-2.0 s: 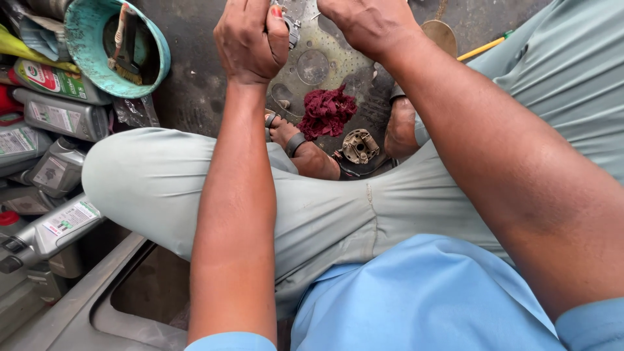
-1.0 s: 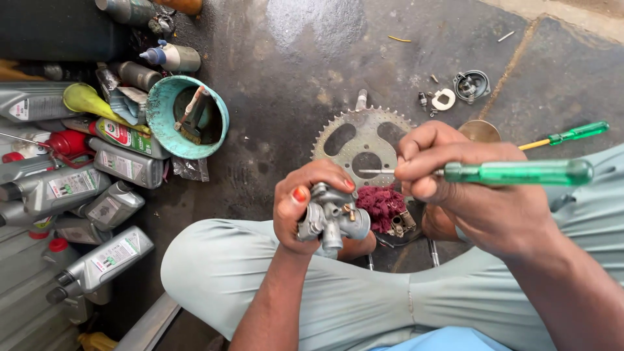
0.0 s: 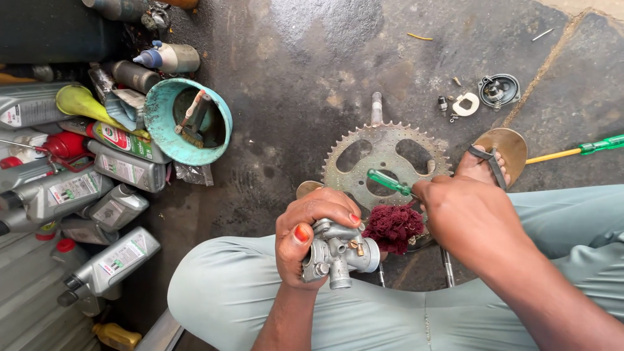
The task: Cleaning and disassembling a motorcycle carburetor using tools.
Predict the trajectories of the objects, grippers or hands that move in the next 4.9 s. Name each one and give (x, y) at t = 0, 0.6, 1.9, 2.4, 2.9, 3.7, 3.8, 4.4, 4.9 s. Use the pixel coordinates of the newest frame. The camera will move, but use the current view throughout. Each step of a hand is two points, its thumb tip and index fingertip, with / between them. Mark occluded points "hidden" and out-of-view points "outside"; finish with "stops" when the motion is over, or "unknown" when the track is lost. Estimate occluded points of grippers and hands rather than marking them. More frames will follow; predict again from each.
grey metal carburetor body: (338, 253) (337, 261) (354, 230) (335, 222) (324, 210) (337, 221) (342, 224) (348, 215) (329, 207)
thin metal pin tool: hidden (463, 157) (359, 202) (362, 197) (366, 191) (363, 221) (365, 222) (358, 205) (373, 196)
left hand: (306, 230)/(352, 226) (303, 236)/(349, 229) (346, 212)/(351, 184) (330, 200)/(333, 177) (292, 193)/(330, 175) (321, 208)/(349, 186) (327, 210)/(352, 187) (341, 197)/(356, 176) (312, 188)/(337, 172)
right hand: (434, 201)/(427, 198) (449, 199)/(442, 183) (395, 211)/(371, 197) (381, 167)/(393, 186) (386, 203)/(381, 189) (382, 240)/(375, 219) (381, 239)/(375, 218) (374, 209)/(372, 211) (392, 209)/(390, 204)

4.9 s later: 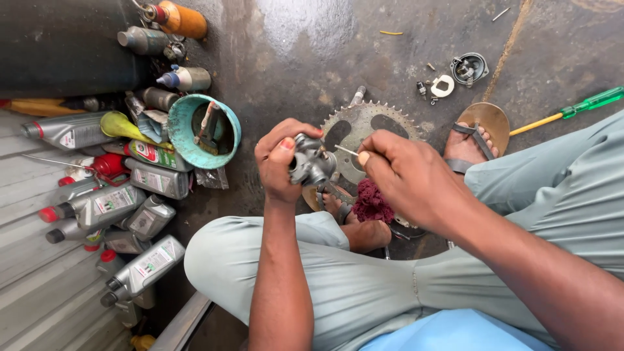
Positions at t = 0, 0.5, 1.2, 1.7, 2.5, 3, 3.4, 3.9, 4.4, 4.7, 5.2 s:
grey metal carburetor body: (311, 163) (307, 164) (314, 161) (330, 158) (305, 166) (307, 170) (313, 169) (324, 167) (325, 163) (326, 170) (307, 160)
thin metal pin tool: (348, 151) (330, 161) (332, 154) (340, 144) (354, 128) (333, 160) (334, 164) (338, 159) (337, 156) (338, 165) (349, 138)
left hand: (292, 144)/(316, 134) (281, 138)/(319, 137) (299, 142)/(329, 137) (317, 136)/(334, 127) (277, 143)/(314, 138) (279, 144)/(319, 140) (291, 147)/(325, 142) (310, 147)/(330, 138) (310, 143)/(327, 133) (312, 145)/(328, 136) (289, 138)/(317, 133)
right hand: (364, 158)/(367, 159) (352, 178)/(351, 161) (350, 182)/(344, 158) (351, 146)/(352, 140) (374, 131)/(373, 127) (354, 170)/(356, 159) (348, 186)/(356, 173) (349, 177)/(365, 173) (348, 165)/(346, 161) (352, 170)/(349, 172) (364, 149)/(363, 149)

